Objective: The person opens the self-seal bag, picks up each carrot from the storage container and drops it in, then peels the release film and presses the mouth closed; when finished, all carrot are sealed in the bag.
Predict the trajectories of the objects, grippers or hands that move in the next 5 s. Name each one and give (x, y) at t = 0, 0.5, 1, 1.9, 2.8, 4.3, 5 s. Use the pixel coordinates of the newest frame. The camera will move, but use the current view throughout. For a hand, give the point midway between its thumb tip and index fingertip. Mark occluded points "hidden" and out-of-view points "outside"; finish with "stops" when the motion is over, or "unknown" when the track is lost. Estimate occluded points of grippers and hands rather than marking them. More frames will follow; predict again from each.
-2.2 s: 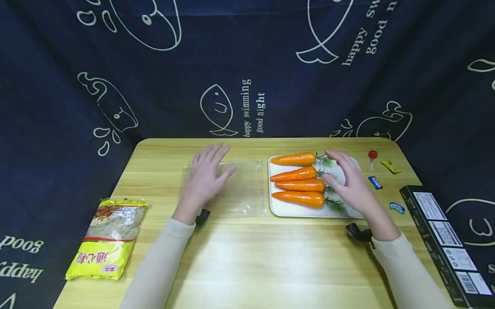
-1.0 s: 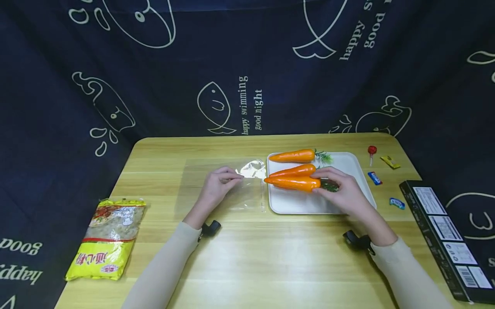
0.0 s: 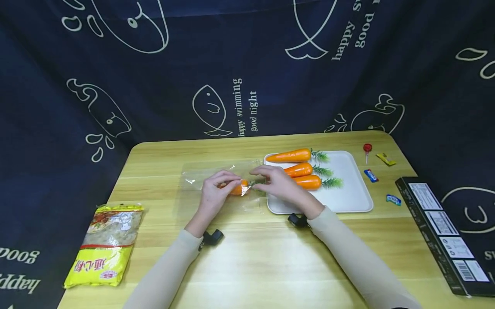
orange toy carrot: (234, 187) (233, 187) (233, 187) (233, 187) (233, 187) (268, 203) (254, 206)
orange toy carrot: (305, 182) (300, 182) (276, 184) (234, 200) (234, 200) (287, 205) (265, 221)
clear self-seal bag: (221, 189) (221, 189) (221, 190) (219, 194) (225, 189) (264, 191) (254, 194)
left hand: (244, 181) (244, 182) (244, 183) (247, 184) (253, 162) (233, 146) (243, 150)
right hand: (257, 181) (317, 182) (293, 181) unknown

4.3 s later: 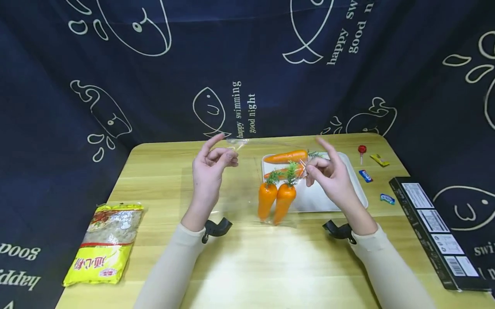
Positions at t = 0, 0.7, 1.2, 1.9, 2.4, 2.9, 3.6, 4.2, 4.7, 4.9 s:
orange toy carrot: (267, 198) (253, 201) (256, 207) (255, 213) (265, 199) (253, 201) (253, 201) (252, 201) (252, 192) (256, 190)
orange toy carrot: (285, 200) (264, 215) (266, 213) (265, 216) (280, 199) (262, 214) (261, 209) (262, 204) (270, 194) (274, 191)
clear self-seal bag: (263, 187) (253, 190) (256, 192) (257, 195) (262, 189) (253, 193) (253, 191) (249, 186) (251, 177) (253, 176)
thin release film strip: (267, 143) hidden hidden (252, 162) (315, 136) (355, 180) (348, 181) (341, 183) stops
left hand: (233, 144) (243, 148) (250, 153) (253, 157) (237, 150) (239, 150) (238, 150) (234, 150) (223, 141) (222, 143)
right hand: (316, 152) (280, 151) (250, 150) (260, 153) (351, 128) (367, 157) unknown

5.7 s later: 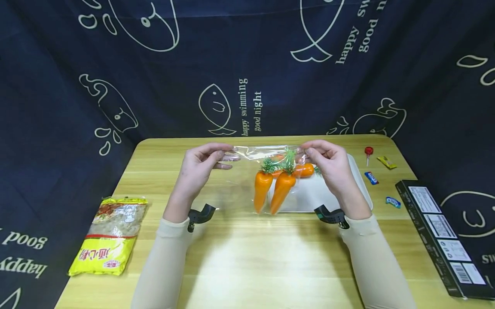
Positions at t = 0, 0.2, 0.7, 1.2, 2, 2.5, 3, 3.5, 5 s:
orange toy carrot: (262, 187) (260, 182) (259, 184) (266, 182) (264, 186) (264, 201) (259, 219) (250, 250) (245, 246)
orange toy carrot: (282, 188) (279, 183) (279, 185) (285, 182) (283, 187) (287, 202) (281, 221) (271, 251) (263, 247)
clear self-seal bag: (261, 178) (259, 175) (259, 176) (265, 176) (266, 179) (266, 191) (260, 211) (253, 245) (247, 242)
clear self-seal bag: (224, 189) (224, 189) (224, 189) (224, 189) (224, 189) (224, 189) (224, 189) (224, 189) (231, 179)
left hand: (231, 149) (229, 147) (232, 146) (254, 153) (252, 155) (245, 146) (242, 168) (231, 203) (255, 178)
right hand: (308, 148) (307, 147) (303, 149) (303, 146) (289, 161) (294, 162) (290, 181) (275, 202) (308, 168)

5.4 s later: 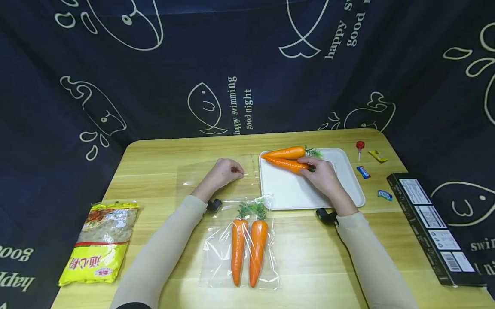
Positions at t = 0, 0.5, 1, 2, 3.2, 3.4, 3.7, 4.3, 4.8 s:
orange toy carrot: (290, 165) (290, 165) (276, 165) (254, 168) (226, 183) stops
orange toy carrot: (288, 153) (288, 153) (288, 153) (288, 153) (288, 154) (288, 154) (289, 151) (238, 169) (230, 172)
left hand: (247, 175) (243, 165) (244, 166) (245, 165) (238, 160) stops
right hand: (303, 166) (302, 168) (291, 165) (265, 166) (304, 145) (303, 149) (305, 147) (252, 165) (243, 164)

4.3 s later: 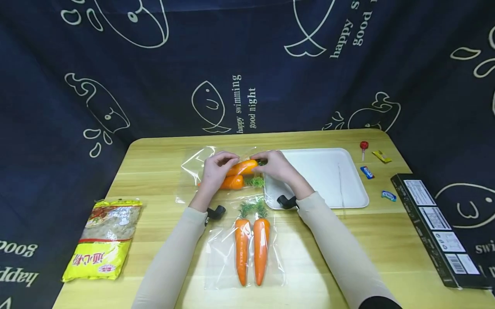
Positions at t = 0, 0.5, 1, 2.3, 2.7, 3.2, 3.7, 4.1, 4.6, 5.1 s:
orange toy carrot: (230, 183) (230, 183) (229, 181) (235, 181) (241, 182) (243, 177) (280, 163) (285, 180) (289, 180) (281, 194)
orange toy carrot: (241, 168) (234, 171) (231, 169) (235, 172) (245, 167) (240, 158) (258, 163) (266, 179) (270, 180) (269, 183)
clear self-seal bag: (220, 175) (220, 174) (220, 175) (229, 174) (235, 173) (247, 156) (265, 145) (274, 164) stops
thin release film strip: hidden hidden hidden hidden hidden (261, 121) (268, 107) (278, 124) (285, 121) (283, 124)
left hand: (242, 159) (242, 159) (235, 150) (251, 154) (266, 154) (243, 121) (228, 121) (240, 136) (249, 133) (257, 136)
right hand: (256, 164) (246, 163) (261, 169) (263, 173) (269, 177) (281, 159) (316, 115) (320, 129) (322, 125) (273, 139)

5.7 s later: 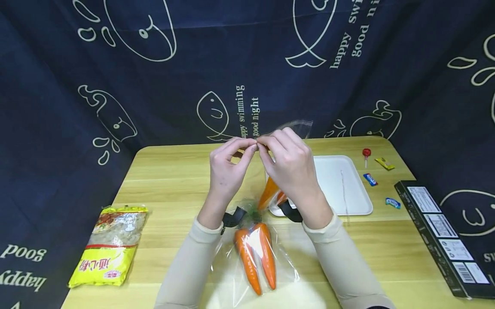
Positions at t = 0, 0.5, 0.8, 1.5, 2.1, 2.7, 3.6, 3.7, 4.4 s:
orange toy carrot: (282, 197) (281, 192) (280, 185) (281, 177) (284, 179) (275, 176) (277, 176) (277, 177) (282, 176)
orange toy carrot: (269, 191) (268, 185) (267, 181) (266, 181) (266, 182) (261, 180) (263, 180) (263, 181) (265, 177)
clear self-seal bag: (271, 173) (270, 171) (270, 168) (268, 166) (271, 166) (263, 163) (264, 163) stops
thin release film strip: (284, 127) (282, 127) (272, 128) (299, 130) (388, 142) (330, 176) (336, 170) (336, 170) hidden
left hand: (262, 145) (262, 145) (261, 145) (243, 137) (241, 135) (244, 138) (245, 139) (242, 138) (235, 139)
right hand: (264, 141) (268, 144) (269, 143) (340, 122) (433, 131) (354, 161) (286, 130) (287, 132) (304, 136)

